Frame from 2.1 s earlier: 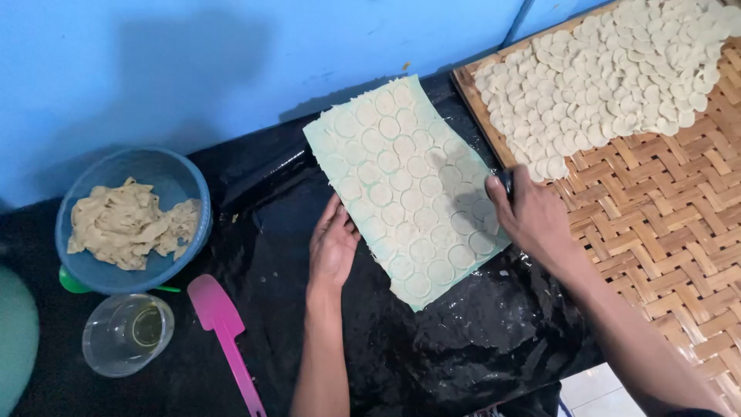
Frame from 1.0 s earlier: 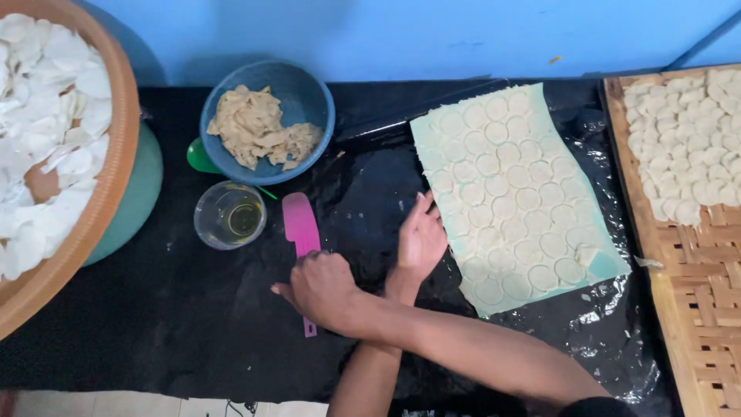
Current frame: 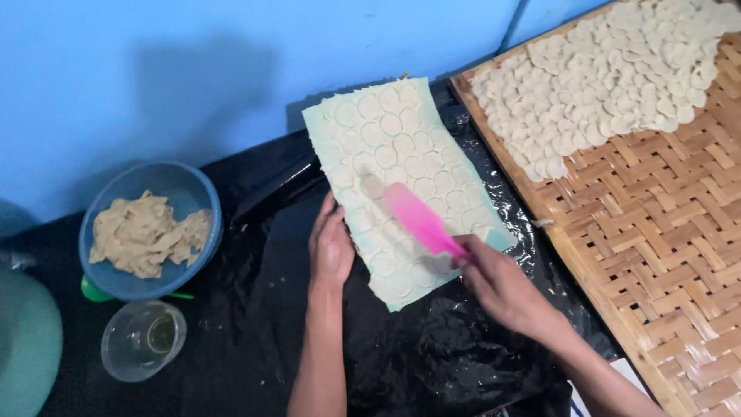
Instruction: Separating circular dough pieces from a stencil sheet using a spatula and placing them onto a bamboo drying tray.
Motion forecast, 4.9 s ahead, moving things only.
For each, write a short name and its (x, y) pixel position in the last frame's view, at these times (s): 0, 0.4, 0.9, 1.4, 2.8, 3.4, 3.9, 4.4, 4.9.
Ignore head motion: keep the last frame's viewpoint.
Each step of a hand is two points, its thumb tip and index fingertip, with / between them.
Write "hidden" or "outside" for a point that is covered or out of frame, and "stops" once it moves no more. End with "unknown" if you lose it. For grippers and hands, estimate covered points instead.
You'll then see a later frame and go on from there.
pink spatula: (435, 235) (536, 237) (527, 244) (533, 237) (515, 231) (600, 203) (634, 198) (524, 226) (510, 221)
round dough piece: (467, 196) (467, 196) (467, 196) (467, 196) (478, 192) (580, 157) (589, 155) stops
right hand: (464, 263)/(452, 242) (556, 254)/(554, 244) (554, 258)/(548, 243) (554, 249)/(553, 240) (543, 246)/(531, 246) (630, 218)/(625, 214) (651, 217)/(653, 203) (547, 235)/(544, 225) (534, 226)/(529, 217)

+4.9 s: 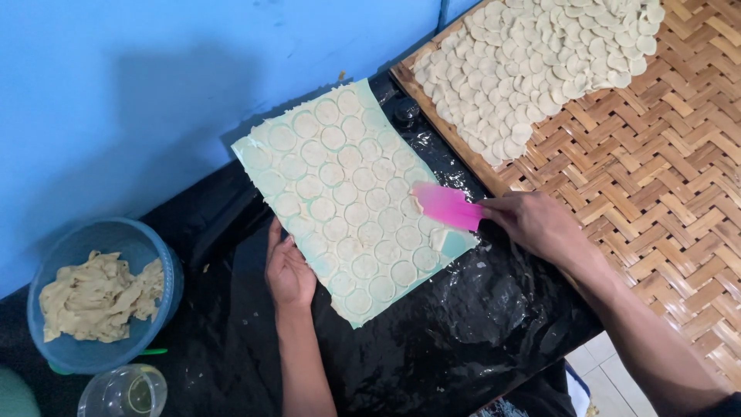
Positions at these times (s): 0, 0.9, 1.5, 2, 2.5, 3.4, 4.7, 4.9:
green plastic sheet with cut dough circles: (352, 202) (351, 202) (363, 206) (414, 203) (416, 201) (419, 204) (412, 206) (411, 206)
pink spatula: (463, 212) (544, 179) (583, 166) (533, 193) (492, 211) (481, 205) (576, 162) (587, 158)
round dough piece: (415, 204) (504, 142) (530, 134) (530, 134) (530, 134) (530, 134) hidden hidden
round dough piece: hidden (377, 181) (377, 181) (377, 181) (377, 181) (432, 184) (542, 122) (545, 129)
left hand: (291, 239)/(285, 207) (292, 239)/(287, 209) (306, 246)/(304, 218) (341, 219)/(347, 192) (328, 219)/(349, 194) stops
right hand: (483, 214)/(480, 205) (566, 198)/(563, 187) (589, 185)/(603, 166) (561, 221)/(562, 197) (515, 232)/(515, 211) (504, 222)/(501, 205) (593, 178)/(597, 169) (599, 179)/(608, 163)

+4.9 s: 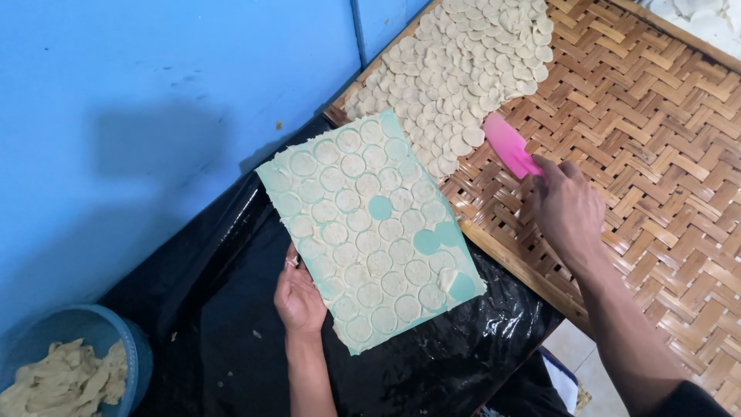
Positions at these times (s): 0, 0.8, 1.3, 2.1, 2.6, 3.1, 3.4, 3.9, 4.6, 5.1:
pink spatula: (519, 159) (418, 222) (412, 218) (419, 224) (419, 229) (414, 232) (481, 190) (527, 158) (392, 241) (383, 247)
round dough piece: (359, 220) (359, 220) (359, 220) (359, 220) (359, 220) (364, 218) (441, 159) (487, 128) hidden hidden
right hand: (532, 177)/(537, 160) (450, 239)/(437, 218) (443, 234)/(430, 216) (445, 232)/(438, 216) (440, 234)/(436, 220) (440, 240)/(433, 227) (500, 208)/(501, 194) (541, 171)/(543, 155) (418, 256)/(411, 235) (411, 261)/(400, 240)

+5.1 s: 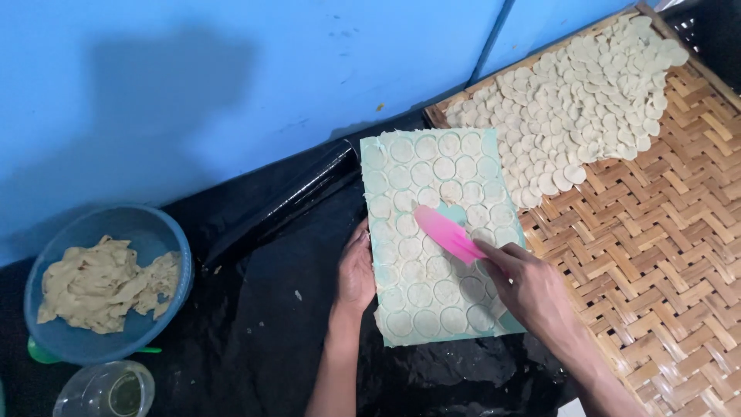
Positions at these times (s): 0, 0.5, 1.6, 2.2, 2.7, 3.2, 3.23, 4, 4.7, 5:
pink spatula: (459, 243) (458, 247) (549, 230) (615, 207) (498, 236) (443, 247) (443, 246) (436, 240) (433, 238) (453, 246)
round dough piece: (408, 225) (408, 225) (522, 191) (593, 169) hidden hidden hidden hidden hidden hidden
right hand: (483, 265)/(477, 241) (484, 266)/(475, 242) (565, 256)/(566, 242) (628, 231)/(631, 215) (525, 264)/(523, 239) (469, 274)/(460, 248) (469, 273)/(459, 247) (462, 269)/(452, 244) (459, 264)/(449, 241) (476, 268)/(473, 244)

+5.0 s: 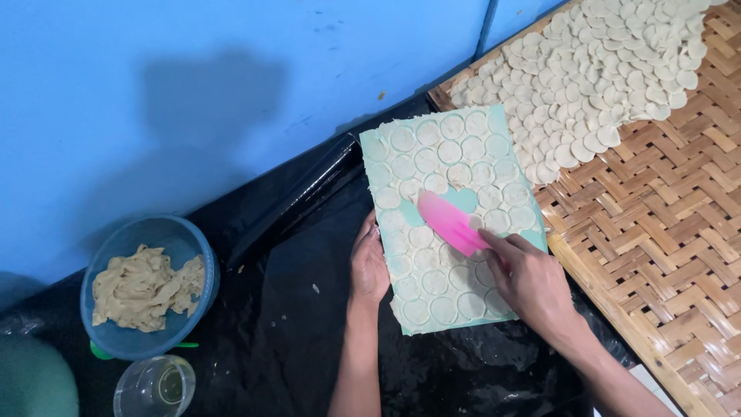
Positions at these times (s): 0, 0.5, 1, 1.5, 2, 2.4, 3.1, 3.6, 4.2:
pink spatula: (462, 234) (450, 247) (449, 244) (434, 248) (528, 213) (654, 176) (629, 176) (444, 224) (429, 217)
round dough piece: (391, 220) (391, 220) (391, 220) (393, 222) (502, 170) (645, 125) (630, 127) (619, 128) (619, 128)
right hand: (488, 255)/(483, 231) (473, 264)/(469, 242) (472, 261)/(469, 240) (463, 265)/(457, 247) (549, 242)/(544, 220) (674, 199)/(677, 187) (655, 204)/(660, 180) (471, 244)/(465, 221) (456, 238)/(448, 214)

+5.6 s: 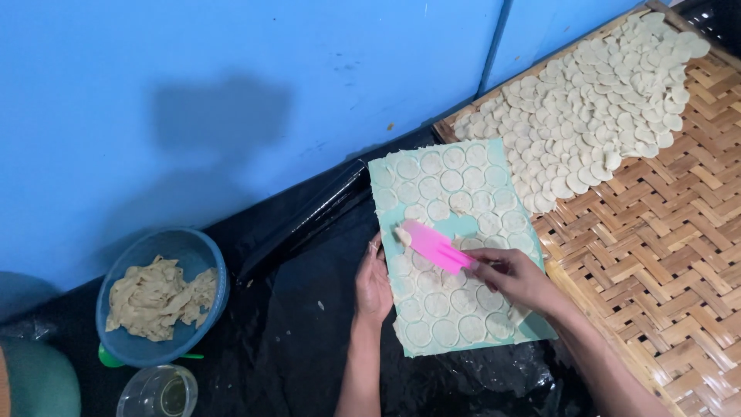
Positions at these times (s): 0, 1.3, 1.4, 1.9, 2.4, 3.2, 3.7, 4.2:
green plastic sheet with cut dough circles: (457, 247) (446, 243) (446, 242) (451, 241) (451, 254) (449, 254) (437, 250) (432, 244)
pink spatula: (447, 255) (665, 190) (670, 190) (453, 230) (426, 225) (432, 229) (598, 229) (654, 191)
round dough piece: (403, 235) (616, 164) (616, 164) (616, 164) (616, 164) (616, 164) (616, 164) hidden
round dough piece: hidden (405, 188) (405, 188) (405, 188) (399, 194) (389, 203) (569, 185) (620, 153)
left hand: (369, 244)/(391, 224) (365, 238)/(383, 224) (363, 237)/(382, 223) (366, 243)/(386, 224) (368, 250)/(385, 231) (362, 252)/(381, 231) (354, 245)/(376, 227) (351, 242)/(372, 226)
right hand: (475, 272)/(461, 259) (677, 224)/(685, 201) (681, 223)/(692, 202) (479, 248)/(474, 227) (447, 243)/(444, 221) (456, 247)/(447, 236) (622, 259)/(618, 244) (677, 214)/(672, 203)

